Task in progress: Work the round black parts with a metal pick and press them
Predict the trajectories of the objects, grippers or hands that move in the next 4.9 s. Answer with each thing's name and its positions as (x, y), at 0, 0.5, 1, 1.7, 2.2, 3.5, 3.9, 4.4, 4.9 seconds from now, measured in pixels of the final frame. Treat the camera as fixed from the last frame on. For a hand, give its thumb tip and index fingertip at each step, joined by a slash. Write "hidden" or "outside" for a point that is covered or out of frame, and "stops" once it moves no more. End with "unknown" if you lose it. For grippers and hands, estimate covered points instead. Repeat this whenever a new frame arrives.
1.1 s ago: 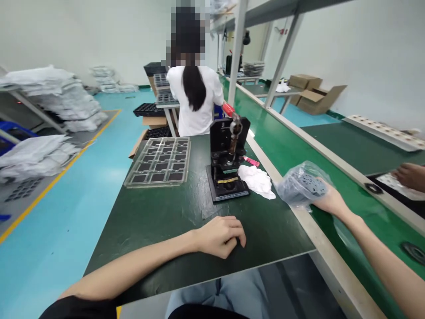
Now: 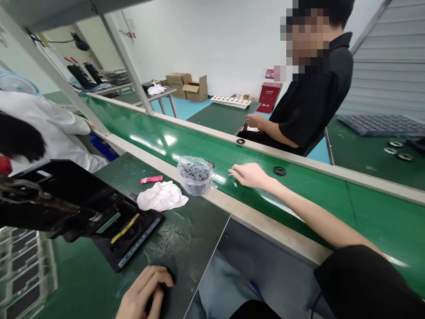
round black part: hidden (219, 165) (205, 234) (176, 292) (167, 290) stops
thin metal pick: hidden hidden hidden (216, 231) hidden (179, 248) (181, 254) (174, 268) (169, 258)
right hand: (239, 172)/(243, 173) (222, 172)/(226, 166) (215, 237)/(225, 241) (218, 231)/(200, 239) (209, 241)/(201, 244) (182, 255)/(181, 260) (184, 259)/(177, 267) (178, 267)/(173, 274) (176, 261)/(175, 271)

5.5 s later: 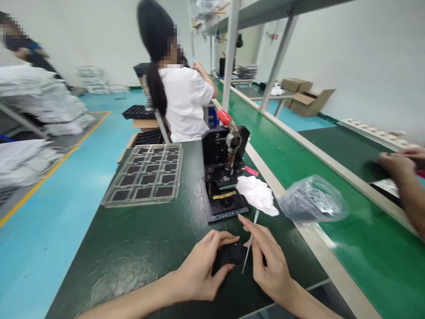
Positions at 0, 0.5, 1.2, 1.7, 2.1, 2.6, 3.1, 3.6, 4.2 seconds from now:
round black part: (234, 253) (237, 259) (231, 242) (235, 238) (233, 248) (239, 252) (243, 255) (247, 253) (247, 253)
thin metal pick: (250, 241) (263, 237) (251, 226) (254, 225) (266, 240) (272, 242) (276, 245) (283, 241) (279, 243)
left hand: (236, 266)/(244, 240) (244, 279)/(243, 245) (232, 253)/(241, 230) (234, 249)/(239, 227) (238, 257)/(242, 239) (242, 264)/(246, 237) (246, 266)/(246, 234) (247, 269)/(247, 234) (243, 264)/(245, 234)
right hand: (262, 243)/(250, 222) (266, 240)/(271, 231) (258, 239)/(260, 241) (255, 235)/(261, 234) (266, 244)/(263, 239) (271, 247)/(265, 240) (272, 249)/(272, 247) (278, 243)/(283, 247) (277, 244)/(286, 252)

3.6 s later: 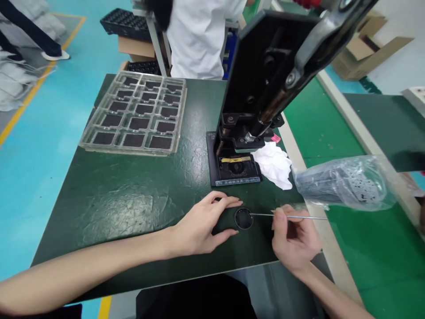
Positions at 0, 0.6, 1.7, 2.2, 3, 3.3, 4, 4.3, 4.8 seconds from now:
round black part: (243, 218) (243, 218) (250, 216) (252, 219) stops
thin metal pick: (288, 216) (282, 218) (295, 206) (294, 218) (289, 217) (287, 217) (284, 220) (285, 220) (310, 199)
left hand: (242, 233)/(249, 203) (239, 229)/(247, 203) (263, 231)/(268, 208) (264, 233)/(265, 210) (266, 233)/(266, 212) stops
right hand: (280, 217)/(287, 223) (279, 217)/(290, 228) (300, 208)/(306, 221) (289, 217)/(300, 228) (285, 217)/(297, 229) (282, 215)/(294, 228) (274, 218)/(288, 232) (274, 218)/(288, 232) (314, 199)/(308, 209)

